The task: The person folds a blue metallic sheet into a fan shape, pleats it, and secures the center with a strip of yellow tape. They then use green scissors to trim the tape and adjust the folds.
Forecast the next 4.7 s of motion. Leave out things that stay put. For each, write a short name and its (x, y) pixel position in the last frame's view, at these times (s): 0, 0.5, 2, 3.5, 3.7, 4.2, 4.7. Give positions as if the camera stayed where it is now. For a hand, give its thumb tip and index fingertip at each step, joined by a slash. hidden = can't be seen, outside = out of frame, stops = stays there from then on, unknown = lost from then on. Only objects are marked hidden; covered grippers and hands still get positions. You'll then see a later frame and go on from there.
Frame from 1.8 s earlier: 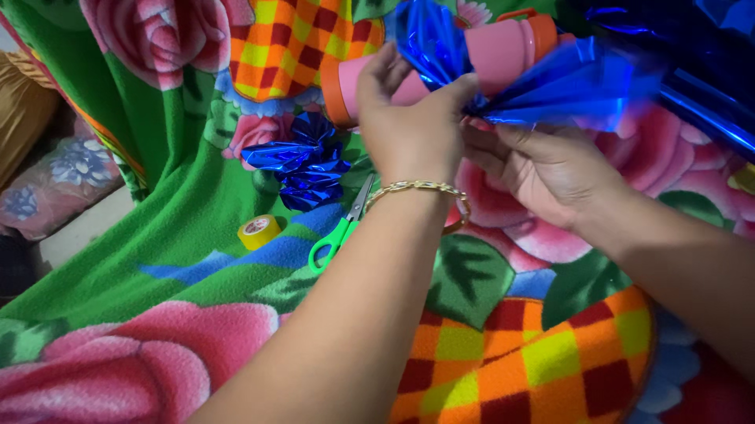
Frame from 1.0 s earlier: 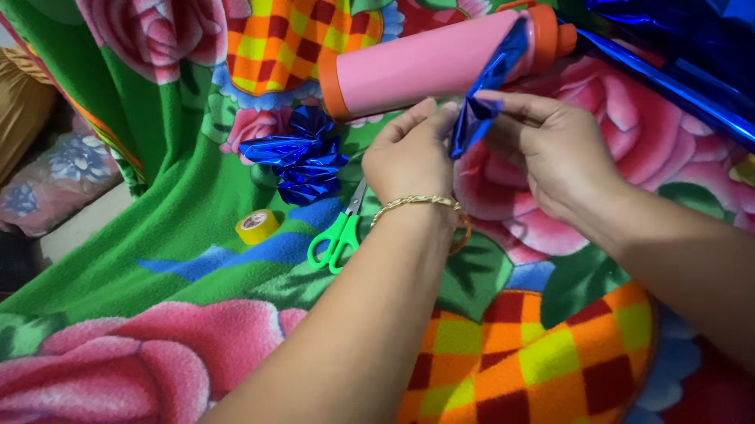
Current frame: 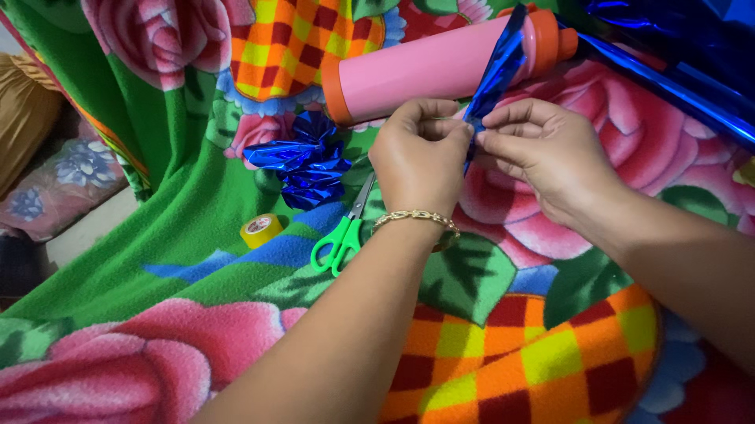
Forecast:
pleated blue foil bow: (474, 122) (479, 121) (465, 124) (469, 197) (469, 199) (458, 201) (458, 201)
yellow tape roll: (261, 230) (261, 230) (261, 230) (261, 230) (261, 230) (261, 230) (294, 245)
left hand: (465, 129)/(451, 113) (462, 123)/(450, 110) (459, 133)/(453, 134) (369, 129)/(356, 133) (363, 150)/(350, 153) (312, 173)/(305, 176) (281, 194)/(278, 197)
right hand: (488, 133)/(489, 122) (489, 122)/(488, 105) (474, 136)/(469, 123) (473, 198)/(474, 177) (474, 203)/(481, 175) (440, 137)/(429, 135) (307, 262)/(285, 234)

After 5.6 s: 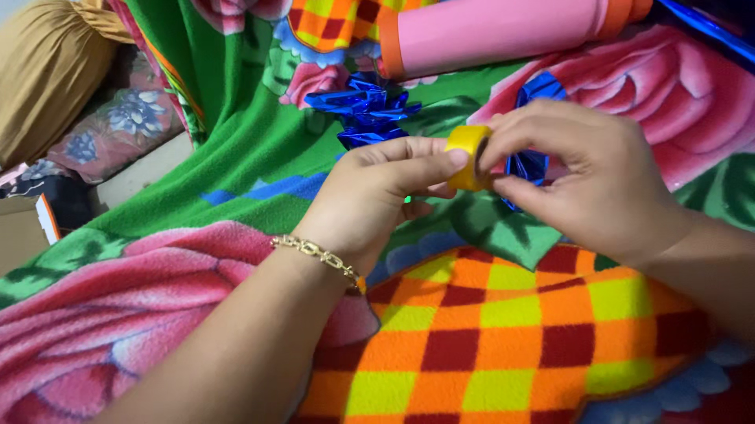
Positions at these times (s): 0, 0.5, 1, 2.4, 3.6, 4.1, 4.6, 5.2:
yellow tape roll: (470, 158) (465, 174) (473, 159) (471, 136) (463, 148) (456, 158) (442, 129) (429, 139)
left hand: (455, 158)/(460, 162) (462, 187)/(466, 174) (482, 165)/(468, 175) (446, 141)/(483, 134) (442, 137)/(476, 146) (443, 157)/(465, 160) (445, 144)/(454, 146) (447, 156)/(430, 150)
right hand: (501, 184)/(495, 162) (505, 182)/(474, 177) (504, 152)/(490, 121) (517, 128)/(511, 94) (501, 142)/(497, 115) (490, 157)/(491, 133) (481, 131)/(459, 98) (474, 128)/(466, 120)

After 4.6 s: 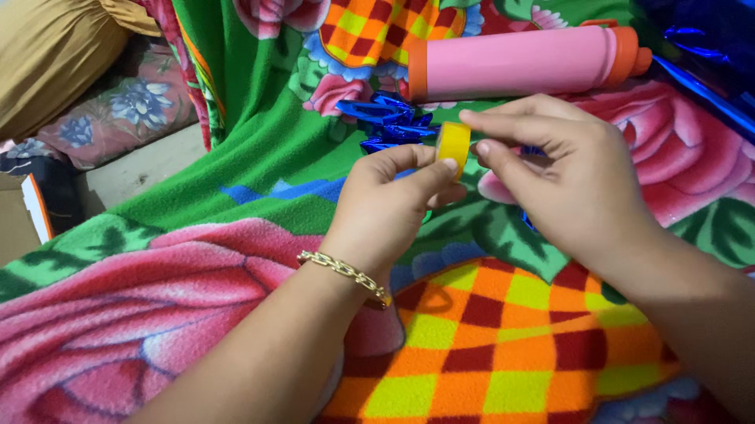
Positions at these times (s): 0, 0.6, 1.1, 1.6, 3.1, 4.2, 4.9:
yellow tape roll: (453, 148) (440, 156) (448, 183) (478, 186) (468, 201) (517, 198) (505, 215)
green-handled scissors: hidden hidden hidden (413, 190) (436, 147) (435, 190) (429, 201)
left hand: (453, 161)/(460, 165) (454, 173)/(438, 167) (436, 161)/(448, 196) (412, 226)/(388, 200) (457, 201)/(433, 158) (418, 213)/(424, 201) (412, 250)/(407, 200)
right hand: (487, 153)/(469, 122) (480, 149)/(473, 142) (467, 147)/(463, 144) (474, 195)/(475, 139) (481, 155)/(466, 147) (513, 194)/(498, 127) (515, 200)/(499, 159)

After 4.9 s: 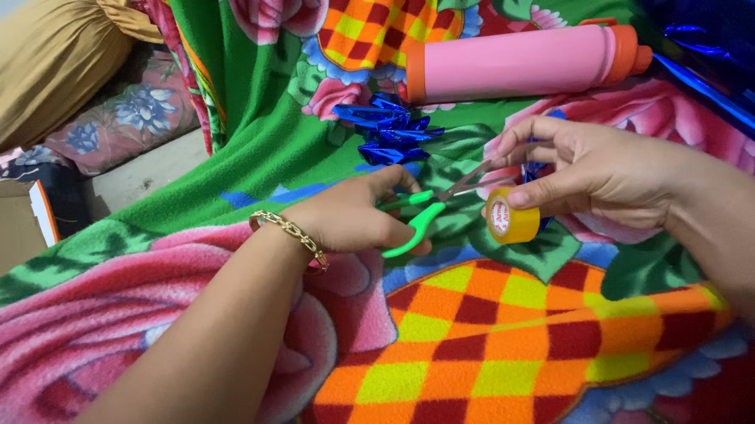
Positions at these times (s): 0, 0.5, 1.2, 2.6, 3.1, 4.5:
yellow tape roll: (512, 216) (497, 167) (427, 168) (428, 132) (475, 161) (538, 174)
green-handled scissors: (434, 201) (431, 144) (394, 146) (390, 117) (450, 140) (431, 181)
left hand: (417, 250)/(413, 200) (501, 187)/(431, 144) (440, 179)/(385, 144) (448, 152)/(382, 108) (485, 186)/(432, 125) (411, 219)/(429, 206)
right hand: (521, 200)/(505, 159) (503, 138)/(509, 116) (496, 61)/(506, 47) (487, 90)/(474, 110) (484, 113)/(476, 118) (521, 186)/(491, 108)

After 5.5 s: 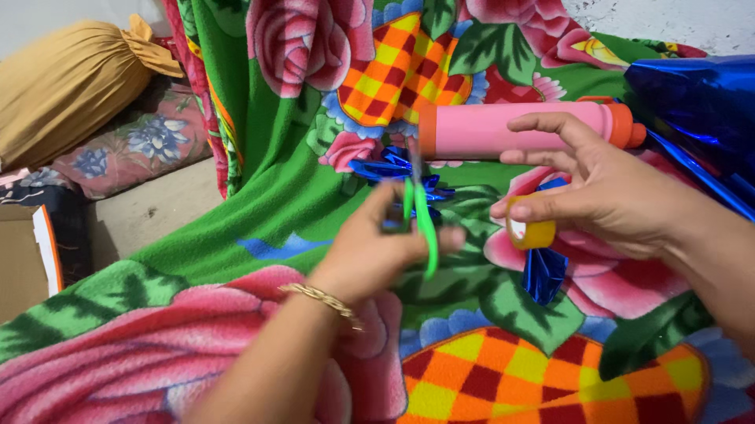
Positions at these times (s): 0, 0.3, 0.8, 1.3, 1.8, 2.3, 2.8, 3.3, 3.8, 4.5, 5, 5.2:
yellow tape roll: (531, 223) (469, 222) (435, 215) (435, 215) (440, 217) (454, 218) (479, 225) (484, 231) (482, 230) (483, 232) (535, 235) (538, 242)
green-handled scissors: (418, 191) (435, 204) (395, 192) (401, 194) (408, 193) (424, 197) (448, 210) (461, 218) (456, 207) (420, 205) (455, 245) (458, 249)
left hand: (462, 237)/(432, 201) (500, 244)/(442, 203) (444, 228)/(403, 195) (444, 228)/(407, 194) (448, 234)/(413, 194) (466, 239)/(424, 192) (489, 254)/(447, 197) (493, 260)/(456, 202) (485, 255)/(455, 201) (475, 231)/(445, 213) (439, 279)/(452, 247) (433, 283)/(453, 253)
right hand: (519, 211)/(508, 129) (473, 225)/(473, 148) (521, 109)/(522, 105) (514, 111)/(521, 102) (508, 112)/(515, 98) (525, 115)/(537, 104) (489, 183)/(479, 201) (491, 199)/(485, 222) (490, 186)/(480, 191) (497, 258)/(484, 179) (548, 264)/(510, 191) (553, 269)/(513, 195)

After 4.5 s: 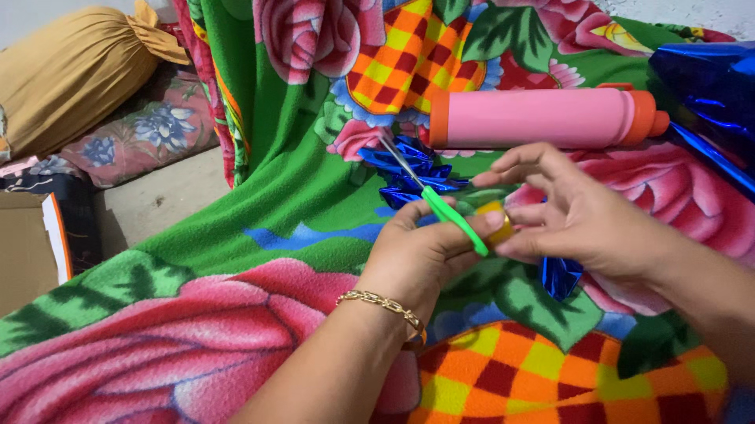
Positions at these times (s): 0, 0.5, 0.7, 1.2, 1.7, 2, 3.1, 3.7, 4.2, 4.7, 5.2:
yellow tape roll: (494, 223) (548, 226) (551, 233) (554, 226) (473, 216) (465, 219) (480, 216) (488, 219) (517, 209) (539, 218) (542, 220)
green-handled scissors: (429, 196) (465, 237) (468, 241) (451, 235) (422, 206) (415, 200) (446, 199) (453, 204) (428, 191) (450, 227) (444, 231)
left hand: (487, 221)/(455, 204) (448, 272)/(461, 239) (442, 276)/(462, 245) (463, 276)/(453, 247) (495, 222)/(443, 203) (482, 220)/(431, 201) (499, 238)/(454, 194) (503, 244)/(455, 200) (481, 196)/(452, 187) (439, 264)/(444, 228) (428, 262)/(451, 235)
right hand: (509, 250)/(496, 168) (562, 256)/(521, 181) (566, 261)/(525, 185) (571, 245)/(525, 162) (512, 234)/(498, 149) (563, 95)/(571, 81) (533, 131)/(535, 134) (498, 191)/(484, 190) (510, 231)/(500, 146) (534, 244)/(506, 153) (540, 244)/(506, 157)

